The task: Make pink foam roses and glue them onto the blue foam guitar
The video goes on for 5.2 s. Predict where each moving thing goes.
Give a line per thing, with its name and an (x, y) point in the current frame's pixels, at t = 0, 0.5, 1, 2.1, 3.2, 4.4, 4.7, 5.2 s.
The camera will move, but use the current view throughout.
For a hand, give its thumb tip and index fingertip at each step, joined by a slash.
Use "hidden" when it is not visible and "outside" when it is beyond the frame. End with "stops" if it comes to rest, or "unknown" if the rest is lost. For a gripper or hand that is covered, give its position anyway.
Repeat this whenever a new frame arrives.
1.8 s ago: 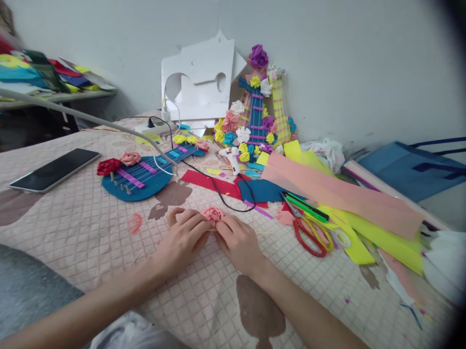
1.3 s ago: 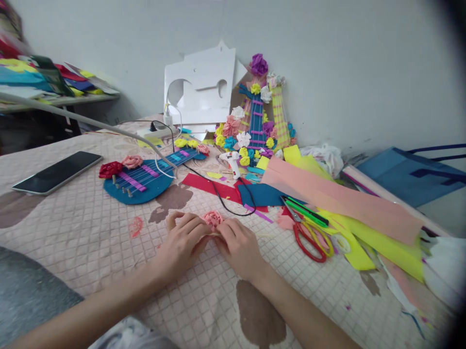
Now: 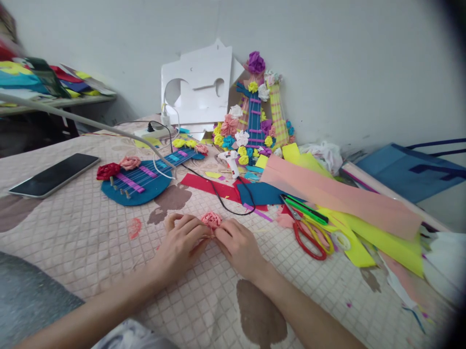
thin wooden stick: (229, 238) (237, 234) (237, 235) (239, 238) (276, 219) (267, 213) stops
white hot glue gun: (231, 159) (231, 159) (231, 159) (231, 159) (231, 159) (246, 166) (253, 219) (237, 233)
left hand: (208, 236)/(211, 239) (210, 239)/(215, 238) (208, 238)/(214, 239) (207, 234)/(212, 236) (203, 231)/(208, 235) (197, 229)/(203, 233) stops
right hand: (216, 236)/(215, 238) (216, 237)/(214, 239) (215, 240)/(213, 243) (216, 238)/(214, 239) (281, 228)/(280, 231) (248, 184)/(249, 188) (257, 239)/(258, 240) (242, 251)/(247, 253)

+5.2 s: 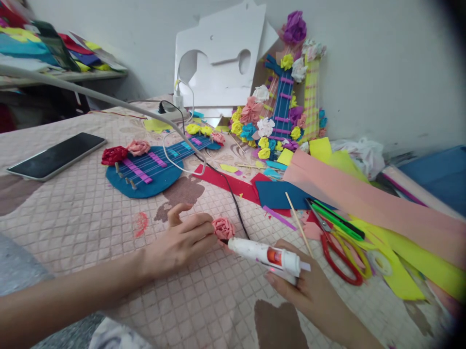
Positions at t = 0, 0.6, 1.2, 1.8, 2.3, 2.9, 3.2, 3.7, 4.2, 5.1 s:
pink foam rose: (223, 229) (223, 230) (223, 229) (224, 229) (224, 229) (225, 229) (224, 229) (224, 229) (222, 228) (252, 232)
white hot glue gun: (271, 258) (268, 257) (275, 259) (280, 257) (280, 258) (297, 184) (274, 157) (258, 150) (251, 150) (256, 152)
left hand: (210, 238)/(219, 242) (209, 238)/(219, 241) (214, 237)/(220, 240) (217, 239)/(217, 240) (217, 237)/(222, 235) (217, 234)/(227, 229) (219, 235)/(229, 229) (220, 238)/(227, 235) (220, 238)/(225, 237) (247, 237)/(256, 237)
right hand: (266, 270)/(271, 272) (264, 268)/(271, 274) (271, 275)/(277, 274) (272, 274)/(274, 267) (274, 276)/(274, 268) (289, 197)/(291, 211) (267, 167)/(268, 174) (255, 159)/(256, 163) (249, 161)/(251, 158) (278, 237)/(274, 225)

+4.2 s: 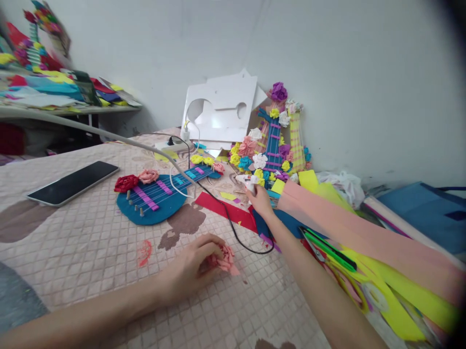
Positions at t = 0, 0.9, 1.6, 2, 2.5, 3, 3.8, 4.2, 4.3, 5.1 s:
pink foam rose: (224, 257) (251, 261) (247, 263) (246, 262) (245, 267) (243, 269) (243, 269) (244, 266) (243, 265) (243, 270)
left hand: (222, 267)/(227, 266) (247, 266)/(255, 267) (240, 273)/(246, 272) (239, 270)/(244, 269) (240, 275)/(245, 276) stops
right hand: (246, 190)/(248, 188) (275, 267)/(271, 255) (264, 268)/(260, 266) (263, 267)/(258, 270) (255, 255)/(250, 254) (249, 254)/(242, 256) (244, 252)/(245, 260) (252, 246)/(249, 252) (256, 242)/(254, 248) (244, 254)/(246, 259)

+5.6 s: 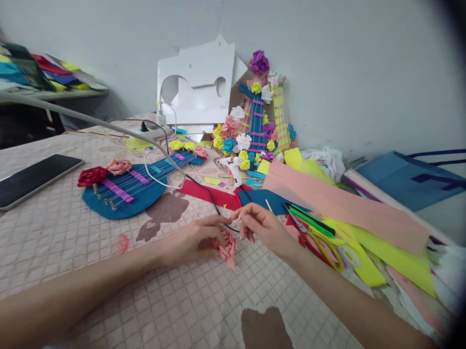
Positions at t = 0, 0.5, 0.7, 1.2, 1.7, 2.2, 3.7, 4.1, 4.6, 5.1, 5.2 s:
pink foam rose: (227, 246) (228, 245) (228, 248) (228, 247) (228, 244) (228, 244) (219, 238) (217, 238) stops
thin wooden stick: (275, 217) (275, 217) (275, 217) (275, 217) (275, 217) (275, 217) (280, 219) (247, 235) (231, 250) (223, 250) (226, 250)
left hand: (221, 252)/(226, 254) (222, 252)/(225, 252) (224, 252)/(224, 255) (225, 251)/(227, 254) (221, 249)/(225, 251) (223, 248)/(225, 250) (214, 242)/(227, 218) (215, 249)/(227, 220) (218, 251)/(230, 224) stops
right hand: (242, 216)/(241, 221) (244, 227)/(240, 231) (232, 234)/(231, 239) (234, 230)/(232, 237) (281, 205)/(277, 213) (253, 241)/(253, 246) (279, 223)/(276, 213) (255, 241)/(246, 236) (232, 250)/(225, 248) (226, 250)/(221, 254) (226, 249)/(223, 256)

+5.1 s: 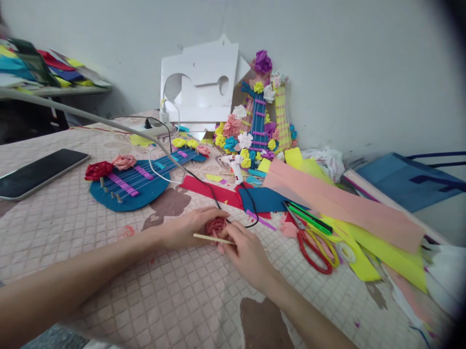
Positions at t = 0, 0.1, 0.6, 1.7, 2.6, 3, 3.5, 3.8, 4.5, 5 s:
thin wooden stick: (224, 241) (227, 241) (300, 208) (233, 243) (237, 246) (235, 243) (235, 244) (234, 245) (249, 247) (249, 250)
left hand: (220, 245)/(231, 219) (220, 244)/(231, 218) (215, 238)/(229, 218) (211, 247)/(230, 218) (217, 242)/(219, 247) (214, 239)/(215, 242) (214, 240)/(214, 244) (215, 242)/(214, 244) stops
right hand: (226, 243)/(222, 246) (227, 242)/(224, 248) (285, 207)/(287, 210) (235, 242)/(231, 245) (228, 245)/(225, 244) (223, 248)/(223, 242) (221, 244)/(221, 242) (224, 244)/(221, 245) (224, 245)/(220, 246) (221, 247)/(217, 247)

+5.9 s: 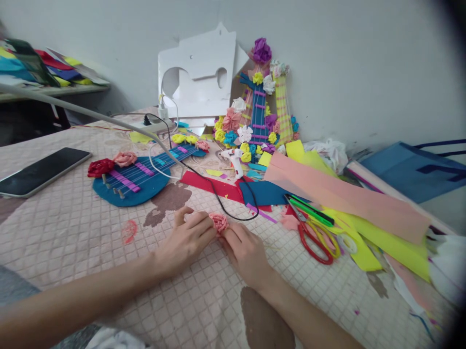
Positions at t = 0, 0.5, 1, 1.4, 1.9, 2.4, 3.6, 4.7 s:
pink foam rose: (219, 224) (219, 224) (219, 225) (218, 224) (215, 223) (208, 229) stops
thin wooden stick: (247, 240) (248, 242) (248, 243) (233, 239) (275, 224) (267, 227) stops
white hot glue gun: (234, 157) (234, 157) (234, 157) (234, 157) (234, 157) (234, 157) (244, 254) (238, 251)
left hand: (213, 233)/(211, 240) (214, 233)/(214, 237) (214, 233)/(214, 238) (211, 232)/(212, 237) (204, 228)/(210, 233) (195, 237)/(204, 240) stops
right hand: (223, 239)/(219, 236) (224, 237)/(220, 235) (223, 238)/(218, 235) (229, 240)/(228, 242) (277, 233)/(277, 235) (245, 178)/(250, 174) (244, 271)/(252, 278) (244, 265)/(249, 271)

